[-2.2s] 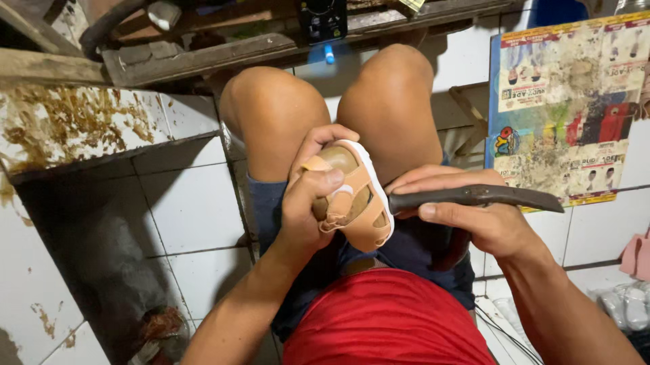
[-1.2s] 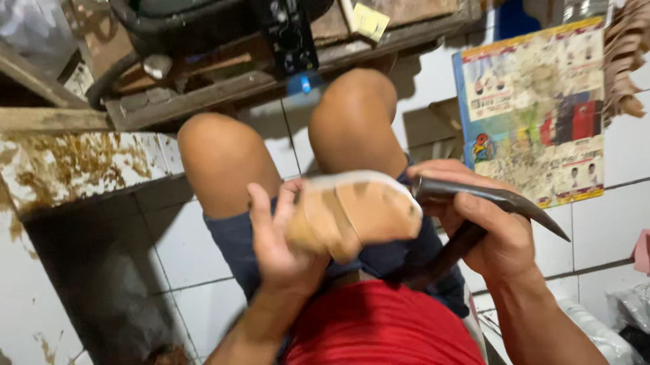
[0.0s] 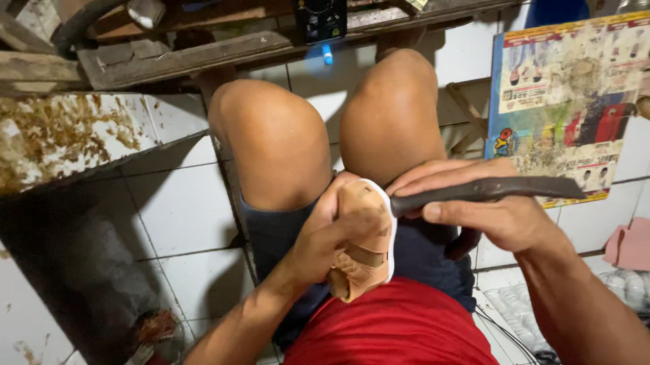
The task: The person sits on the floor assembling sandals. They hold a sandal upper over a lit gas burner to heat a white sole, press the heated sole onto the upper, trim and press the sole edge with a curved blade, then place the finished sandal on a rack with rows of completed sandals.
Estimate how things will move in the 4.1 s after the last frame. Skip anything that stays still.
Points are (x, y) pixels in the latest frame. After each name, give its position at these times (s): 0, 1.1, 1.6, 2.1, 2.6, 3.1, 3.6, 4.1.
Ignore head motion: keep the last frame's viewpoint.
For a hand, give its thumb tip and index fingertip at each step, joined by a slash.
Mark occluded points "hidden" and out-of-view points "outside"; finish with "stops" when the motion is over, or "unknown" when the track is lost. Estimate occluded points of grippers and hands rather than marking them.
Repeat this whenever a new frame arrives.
tan sandal with white sole: (363, 239) (358, 216) (351, 213) (356, 213) (354, 215) (359, 217) (361, 214) (375, 217)
dark cobbler's hammer with curved blade: (483, 191) (474, 263) (468, 248) (468, 223) (474, 223) (482, 204) (492, 195) (502, 175)
left hand: (371, 209)/(375, 196) (344, 182)/(355, 173) (357, 194)/(353, 175) (349, 184)/(352, 167) (359, 191)/(357, 175) (354, 186)/(359, 171) (382, 210)/(367, 187) (402, 231)/(380, 203)
right hand: (431, 217)/(408, 197) (420, 251)/(410, 228) (407, 245)/(394, 222) (412, 222)/(399, 199) (406, 207)/(398, 182) (418, 209)/(404, 185) (428, 205)/(410, 182) (446, 206)/(417, 186)

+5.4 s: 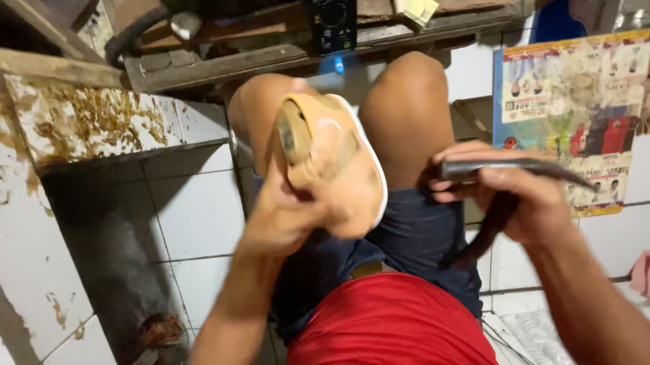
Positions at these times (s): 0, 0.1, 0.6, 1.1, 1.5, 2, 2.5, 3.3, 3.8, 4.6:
tan sandal with white sole: (333, 164) (342, 157) (345, 141) (345, 143) (339, 148) (345, 157) (356, 149) (355, 175) (356, 180) (359, 187)
dark cobbler's hammer with curved blade: (513, 172) (503, 192) (483, 217) (478, 221) (474, 193) (486, 188) (489, 168) (482, 183) (470, 165) (478, 165)
left hand: (343, 205)/(316, 112) (357, 186)/(321, 114) (360, 129)/(304, 99) (361, 133)/(306, 99) (367, 152)/(298, 116) (379, 173)/(315, 121) (390, 180)/(334, 113) (359, 169)/(358, 133) (368, 176)/(371, 142) (376, 200)/(379, 160)
right hand: (490, 171)/(448, 158) (482, 191)/(444, 173) (437, 190)/(429, 160) (434, 213)/(419, 186) (433, 198)/(413, 178) (428, 196)/(414, 176) (430, 188)/(414, 169) (425, 200)/(410, 181) (414, 190)/(398, 174) (420, 190)/(404, 175)

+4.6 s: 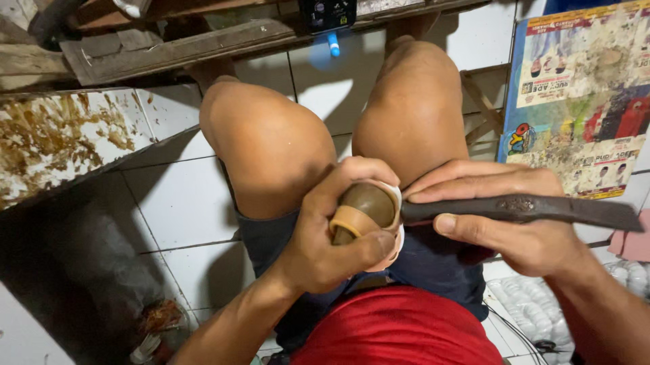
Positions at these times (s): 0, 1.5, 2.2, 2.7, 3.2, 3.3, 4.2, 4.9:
tan sandal with white sole: (368, 221) (453, 257) (470, 322) (525, 174) (500, 220) (504, 218) (380, 246) (378, 237)
dark cobbler's hammer with curved blade: (516, 208) (549, 159) stops
left hand: (388, 239)/(390, 187) (492, 319)/(487, 214) outside/(479, 243) (510, 208)/(528, 117) (500, 243)/(502, 174) (492, 257)/(491, 192) (382, 278)/(325, 172) (382, 259)/(331, 168)
right hand: (439, 222)/(418, 200) (440, 288)/(488, 248) (441, 330)/(481, 253) (529, 196)/(616, 78) (513, 225)/(526, 146) (515, 236)/(509, 165) (451, 283)/(418, 213) (490, 173)/(479, 147)

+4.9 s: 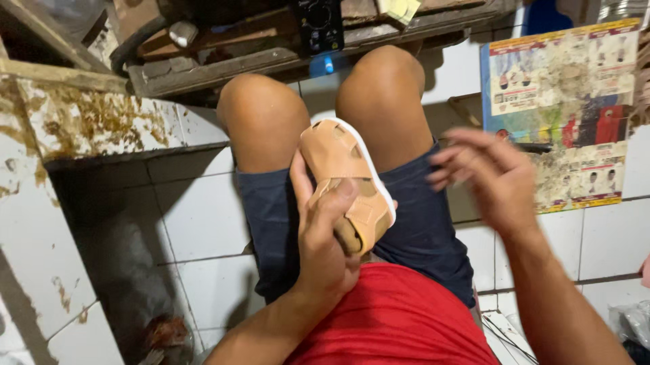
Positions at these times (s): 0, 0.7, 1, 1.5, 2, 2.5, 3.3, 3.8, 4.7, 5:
tan sandal with white sole: (347, 185) (352, 162) (343, 164) (338, 164) (344, 170) (384, 192) (393, 195) (394, 196) (416, 219) (401, 232)
dark cobbler's hammer with curved blade: (516, 149) (513, 173) (473, 172) (458, 172) (465, 160) (516, 162) (506, 161) (506, 163) (510, 169) (510, 169)
left hand: (344, 189)/(314, 137) (342, 148)/(320, 117) (336, 153)/(310, 117) (336, 166)/(307, 115) (348, 177)/(322, 127) (412, 204)/(369, 150) (412, 191)/(373, 166) (413, 190)/(380, 161) (444, 237)/(395, 192) (407, 246)/(365, 191)
right hand: (458, 160)/(449, 140) (487, 174)/(462, 162) (416, 190)/(396, 178) (415, 187)/(394, 176) (408, 187)/(392, 171) (498, 156)/(509, 143) (496, 156)/(513, 144) (497, 157)/(513, 146) (433, 296)/(443, 186) (412, 295)/(433, 200)

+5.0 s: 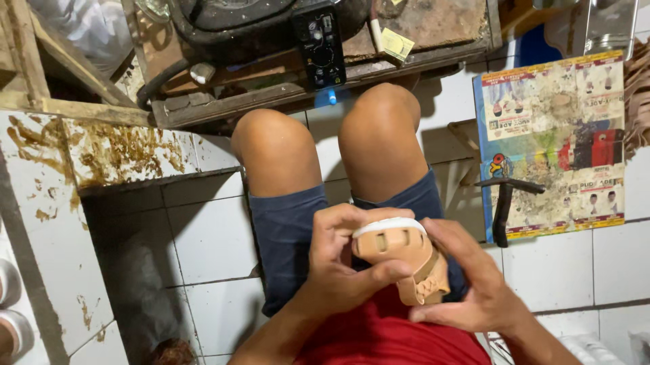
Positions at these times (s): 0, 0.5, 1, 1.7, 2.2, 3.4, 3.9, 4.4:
tan sandal with white sole: (400, 255) (417, 259) (526, 131) (520, 120) (437, 141) (175, 320) outside outside
left hand: (405, 269)/(364, 217) (400, 260)/(397, 214) (370, 220)/(372, 183) (370, 193)/(375, 174) (445, 116)/(463, 103) outside/(158, 275) outside outside
right hand: (414, 318)/(430, 225) (441, 313)/(439, 231) (540, 136)/(527, 139) (537, 131)/(513, 129) (470, 159)/(436, 161) (290, 242)/(258, 203) (318, 144)/(309, 121) (343, 138)/(335, 112)

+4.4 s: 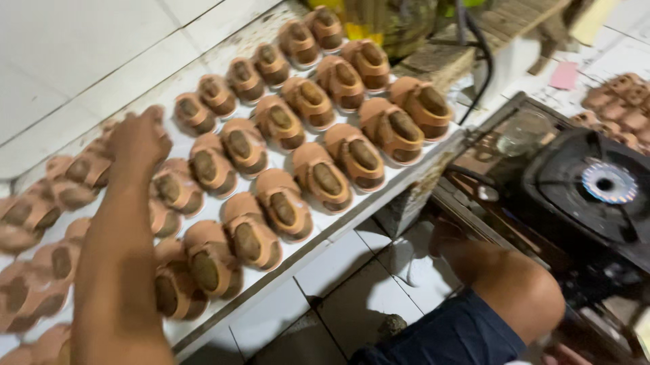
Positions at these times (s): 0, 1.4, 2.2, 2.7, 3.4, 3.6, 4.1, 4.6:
tan sandal upper on a last: (120, 132) (625, 364) outside outside (645, 337) outside outside outside
loose white sole: hidden hidden hidden hidden (476, 211) (576, 185) (622, 163) (610, 129)
left hand: (167, 108)/(150, 109) (455, 348)/(448, 353) (467, 277)/(461, 275) (454, 271)/(448, 266) (479, 198)/(496, 187) (571, 173)/(591, 170) (612, 182)/(617, 143) (615, 138)/(605, 124)
right hand: (534, 351)/(543, 327) outside/(630, 332) outside outside/(633, 360) outside/(635, 300) outside outside outside

